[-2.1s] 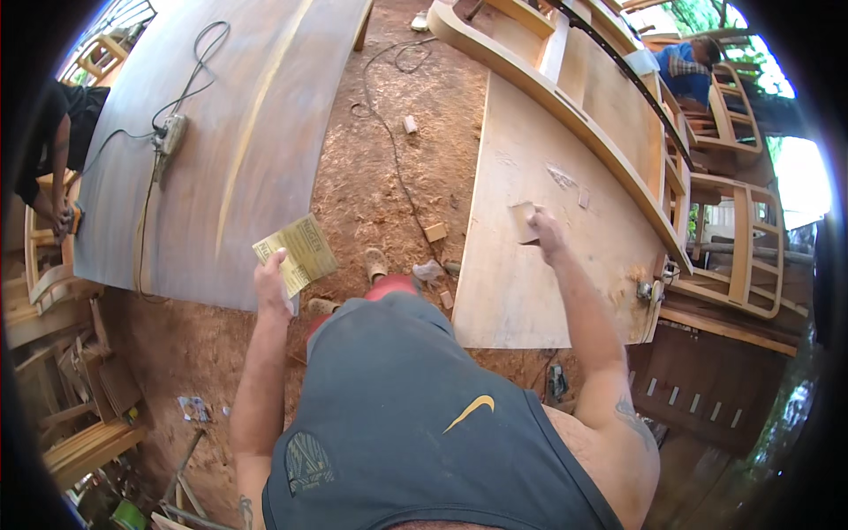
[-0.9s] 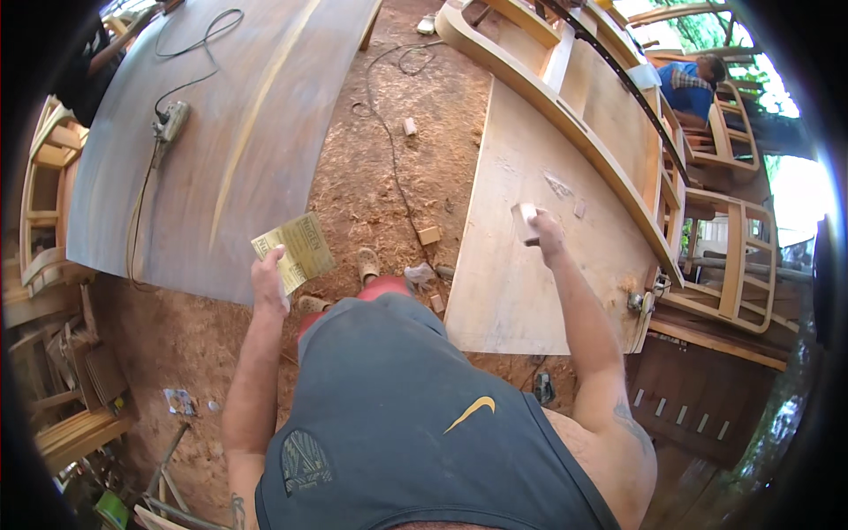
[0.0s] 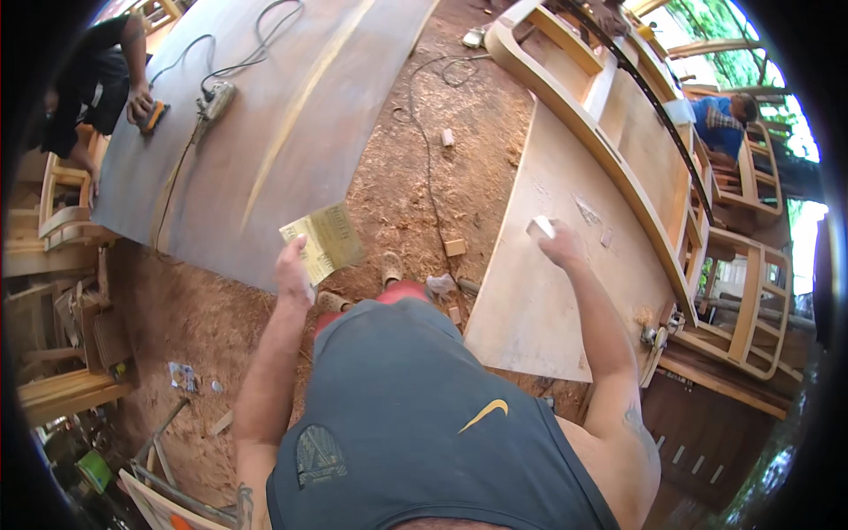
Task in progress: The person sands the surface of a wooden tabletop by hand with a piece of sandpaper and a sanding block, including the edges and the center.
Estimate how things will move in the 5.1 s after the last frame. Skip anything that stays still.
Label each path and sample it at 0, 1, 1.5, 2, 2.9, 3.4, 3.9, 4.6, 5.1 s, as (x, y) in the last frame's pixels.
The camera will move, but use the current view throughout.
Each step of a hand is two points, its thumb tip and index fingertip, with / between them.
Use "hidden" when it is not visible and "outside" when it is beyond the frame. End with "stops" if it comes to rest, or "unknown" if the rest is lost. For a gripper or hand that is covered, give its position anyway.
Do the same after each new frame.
sandpaper sheet: (325, 242) (338, 209) (339, 201) (342, 202) (328, 197) (344, 214) (346, 232) (308, 236) (353, 136)
wooden sanding block: (541, 231) (363, 217) (355, 215) (348, 220) (330, 200) (345, 217) (344, 228) (310, 240) (353, 137)
left hand: (303, 230)/(315, 224) (336, 213)/(355, 201) (358, 217)/(359, 197) (345, 224)/(348, 201) (330, 192)/(337, 184) (324, 197)/(299, 162) (333, 209)/(331, 192) (283, 271)/(272, 255) (253, 242)/(221, 228)
right hand: (540, 236)/(545, 218) (371, 211)/(367, 198) (370, 213)/(370, 198) (366, 218)/(355, 196) (339, 230)/(352, 170) (355, 218)/(332, 194) (341, 218)/(331, 206) (323, 242)/(314, 215) (364, 139)/(362, 116)

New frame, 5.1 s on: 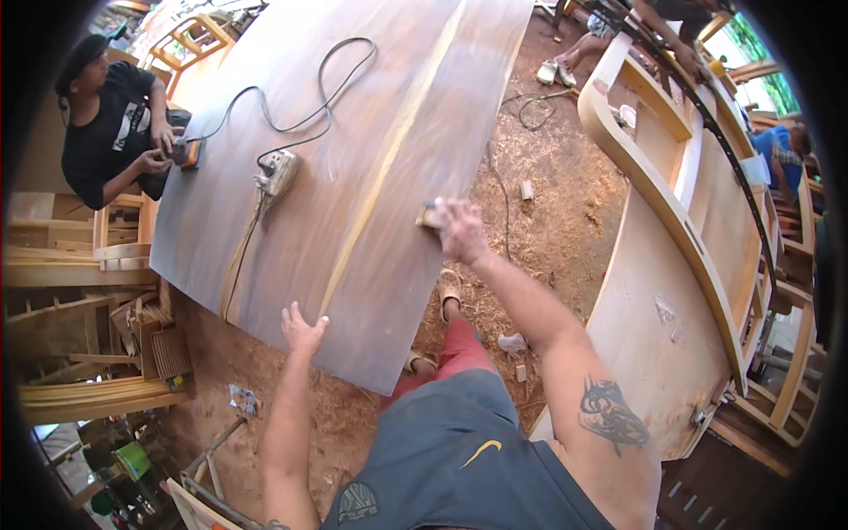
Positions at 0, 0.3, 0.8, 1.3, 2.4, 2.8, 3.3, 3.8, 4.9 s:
sandpaper sheet: (431, 216) (469, 125) (459, 162) (403, 347) (466, 152) (401, 322) (423, 252) (483, 95) (370, 385)
wooden sanding block: (431, 217) (469, 126) (459, 163) (402, 350) (465, 154) (400, 324) (423, 254) (483, 97) (370, 386)
left hand: (326, 317)/(292, 298) (335, 324)/(281, 303) (337, 314)/(286, 294) (395, 346)/(405, 315) (456, 139)/(475, 125) (394, 316)/(408, 293) (413, 248)/(429, 222) (467, 91)/(478, 78) (361, 382)/(372, 361)
right hand: (443, 220)/(440, 194) (477, 133)/(481, 109) (466, 170)/(471, 148) (402, 349)/(399, 329) (468, 155)/(470, 131) (407, 324)/(404, 299) (436, 255)/(430, 230) (479, 94)/(486, 76) (380, 386)/(379, 366)

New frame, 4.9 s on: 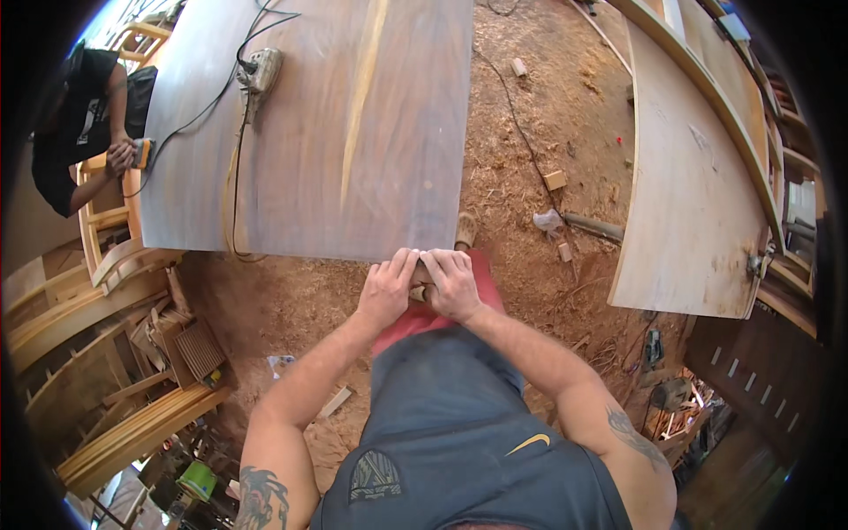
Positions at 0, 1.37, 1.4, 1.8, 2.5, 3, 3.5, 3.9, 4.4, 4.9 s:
sandpaper sheet: (420, 273) (428, 227) (433, 205) (432, 267) (429, 255) (424, 268) (416, 216) (409, 137) (388, 209) (392, 263)
wooden sanding block: (420, 274) (428, 229) (433, 207) (432, 268) (429, 256) (423, 270) (416, 218) (409, 139) (388, 210) (392, 264)
left hand: (408, 273)/(415, 242) (418, 235)/(430, 206) (420, 208)/(432, 180) (413, 259)/(429, 229) (412, 247)/(424, 216) (408, 261)/(423, 230) (397, 216)/(410, 185) (387, 143)/(400, 116) (373, 202)/(382, 173) (374, 265)/(382, 233)
right hand: (432, 271)/(425, 244) (446, 235)/(439, 209) (448, 210)/(440, 184) (444, 258)/(441, 233) (445, 246)/(436, 221) (439, 257)/(434, 232) (426, 218)/(420, 189) (417, 147)/(406, 120) (404, 200)/(392, 175) (404, 260)/(390, 234)

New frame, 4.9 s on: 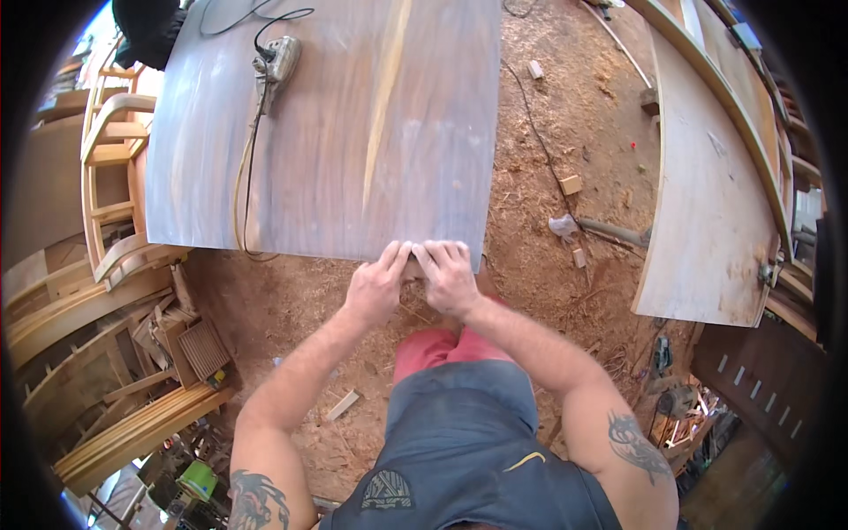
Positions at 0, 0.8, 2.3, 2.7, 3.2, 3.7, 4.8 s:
sandpaper sheet: (412, 265) (389, 165) (446, 236) (484, 135) (473, 168) (453, 247) (425, 262)
wooden sanding block: (412, 266) (389, 166) (446, 238) (482, 140) (472, 169) (452, 248) (425, 262)
left hand: (391, 266)/(401, 233) (376, 170)/(386, 138) (435, 229)/(455, 203) (462, 135)/(485, 114) (455, 166)/(475, 142) (431, 229)/(455, 203) (426, 273)/(449, 246)
right hand: (425, 262)/(411, 234) (407, 166)/(394, 139) (460, 236)/(462, 207) (488, 148)/(493, 118) (484, 175)/(486, 146) (468, 237)/(467, 207) (425, 275)/(446, 253)

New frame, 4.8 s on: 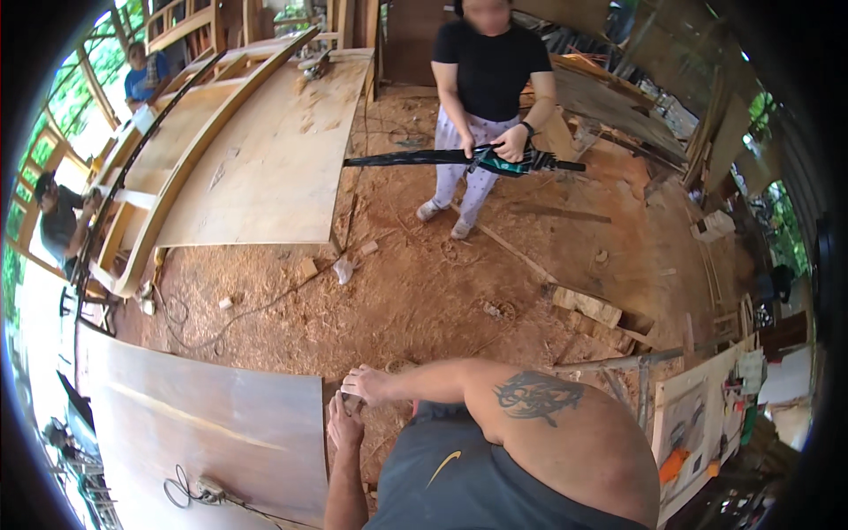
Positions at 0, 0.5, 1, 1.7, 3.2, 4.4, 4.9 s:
sandpaper sheet: (351, 401) (439, 328) (463, 294) (614, 238) (554, 329) (539, 338) (536, 340)
wooden sanding block: (351, 401) (439, 328) (463, 294) (614, 238) (554, 329) (539, 338) (536, 340)
left hand: (358, 401)/(336, 385) (364, 448)/(354, 442) (364, 426)/(357, 425) (358, 377)/(356, 374) (367, 366)/(360, 370) stops
right hand: (363, 400)/(343, 386) (447, 330)/(440, 314) (467, 296)/(470, 283) (620, 233)/(640, 246) (554, 326)/(567, 330) (539, 334)/(550, 335) (537, 338)/(545, 342)

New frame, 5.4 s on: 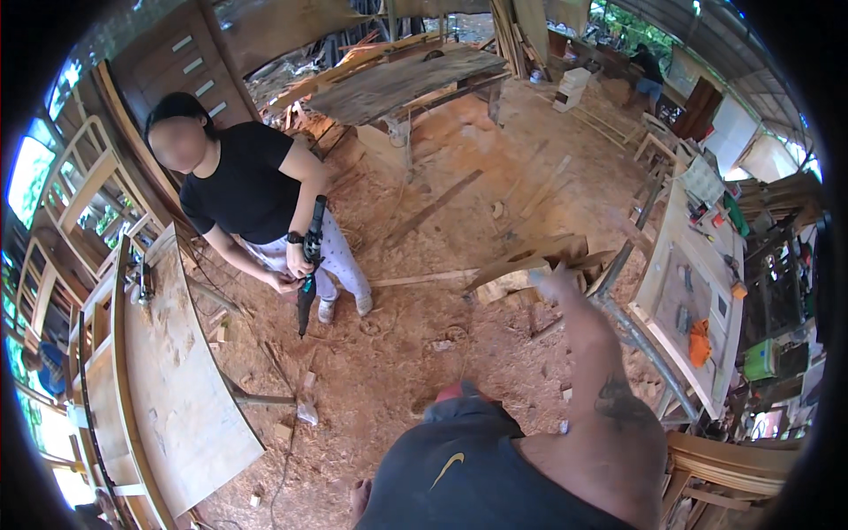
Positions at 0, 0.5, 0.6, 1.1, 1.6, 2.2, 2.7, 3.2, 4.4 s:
sandpaper sheet: (538, 278) (612, 147) (617, 139) (597, 144) (623, 146) (560, 230) (519, 366) (424, 370) (388, 488)
wooden sanding block: (538, 278) (612, 147) (617, 139) (597, 144) (623, 146) (560, 230) (519, 366) (424, 370) (383, 489)
left hand: (367, 477)/(368, 480) (385, 480)/(385, 484) (391, 483)/(390, 488) (389, 483)/(389, 485) (380, 471)/(384, 473) (383, 476)/(385, 480) (378, 476)/(378, 478) (364, 445)/(363, 443) (381, 494)/(380, 499)
right hand: (522, 272)/(547, 259) (606, 135)/(631, 119) (607, 135)/(627, 117) (599, 134)/(619, 124) (630, 139)/(651, 118) (549, 223)/(572, 229) (514, 363)/(520, 360) (426, 374)/(424, 360) (390, 487)/(373, 490)

